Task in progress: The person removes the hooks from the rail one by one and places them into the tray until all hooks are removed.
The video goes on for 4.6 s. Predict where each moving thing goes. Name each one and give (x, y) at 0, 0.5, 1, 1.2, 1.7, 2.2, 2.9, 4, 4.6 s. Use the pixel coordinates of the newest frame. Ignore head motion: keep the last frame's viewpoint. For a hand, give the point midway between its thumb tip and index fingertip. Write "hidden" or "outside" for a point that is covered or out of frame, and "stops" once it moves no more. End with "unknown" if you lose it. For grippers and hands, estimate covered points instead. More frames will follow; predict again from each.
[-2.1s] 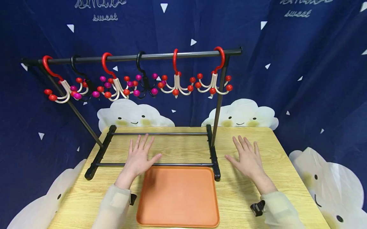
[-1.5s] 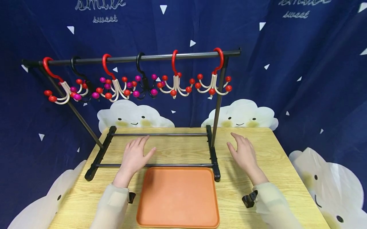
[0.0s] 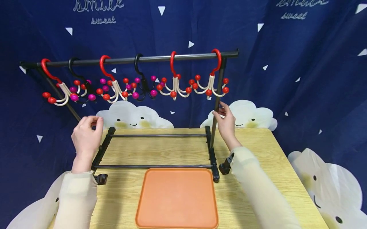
white multi-prong hook with red top and red balls: (64, 88) (64, 88) (63, 88) (63, 89) (65, 88) (54, 79) (40, 89) (83, 141) (117, 154)
left hand: (102, 118) (67, 97) (51, 80) (50, 75) (54, 73) (39, 64) (19, 74) (76, 127) (114, 144)

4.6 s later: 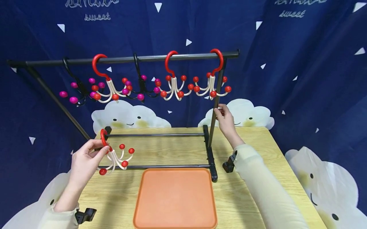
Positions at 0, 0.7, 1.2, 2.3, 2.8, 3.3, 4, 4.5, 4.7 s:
white multi-prong hook with red top and red balls: (113, 156) (155, 164) (175, 172) (197, 177) stops
left hand: (110, 145) (154, 155) (177, 163) (199, 173) (201, 176) (191, 168) (148, 144) (126, 126) (118, 119)

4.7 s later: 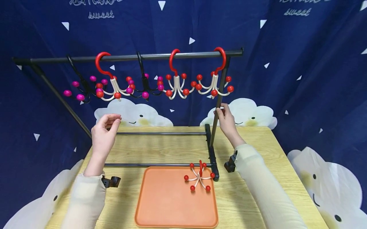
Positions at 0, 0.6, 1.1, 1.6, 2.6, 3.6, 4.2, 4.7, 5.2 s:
black multi-prong hook with magenta balls: (85, 85) (85, 85) (85, 85) (87, 84) (70, 85) (100, 128) (128, 146) (148, 158) (162, 167)
left hand: (121, 117) (95, 90) (80, 71) (84, 69) (63, 69) (94, 115) (127, 134) (149, 149) (165, 161)

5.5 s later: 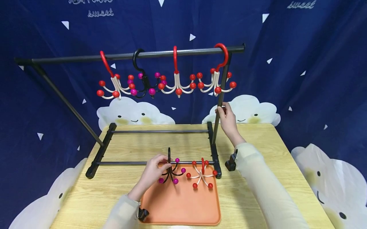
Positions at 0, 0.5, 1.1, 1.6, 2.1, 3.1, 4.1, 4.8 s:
black multi-prong hook with magenta balls: (170, 169) (176, 171) (182, 174) stops
left hand: (173, 163) (179, 167) (184, 173) (183, 173) (162, 147) (113, 85) (116, 68) (109, 65)

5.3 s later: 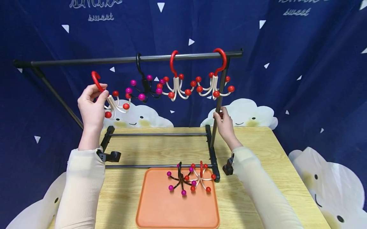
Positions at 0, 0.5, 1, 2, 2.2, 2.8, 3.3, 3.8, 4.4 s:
white multi-prong hook with red top and red balls: (111, 101) (128, 128) (140, 143) (157, 171) (158, 173) (161, 176) stops
left hand: (109, 88) (129, 117) (142, 135) (160, 164) (161, 166) (162, 172) (160, 161) (151, 131) (136, 86)

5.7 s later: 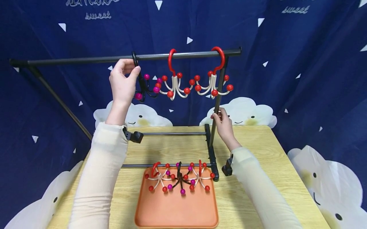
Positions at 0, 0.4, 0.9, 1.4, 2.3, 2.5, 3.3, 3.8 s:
black multi-prong hook with magenta balls: (142, 83) (137, 79) (132, 86) (141, 108) (169, 144) (174, 153) (192, 182) (197, 193)
left hand: (139, 64) (132, 61) (127, 66) (137, 90) (169, 135) (175, 145) (194, 176) (200, 190)

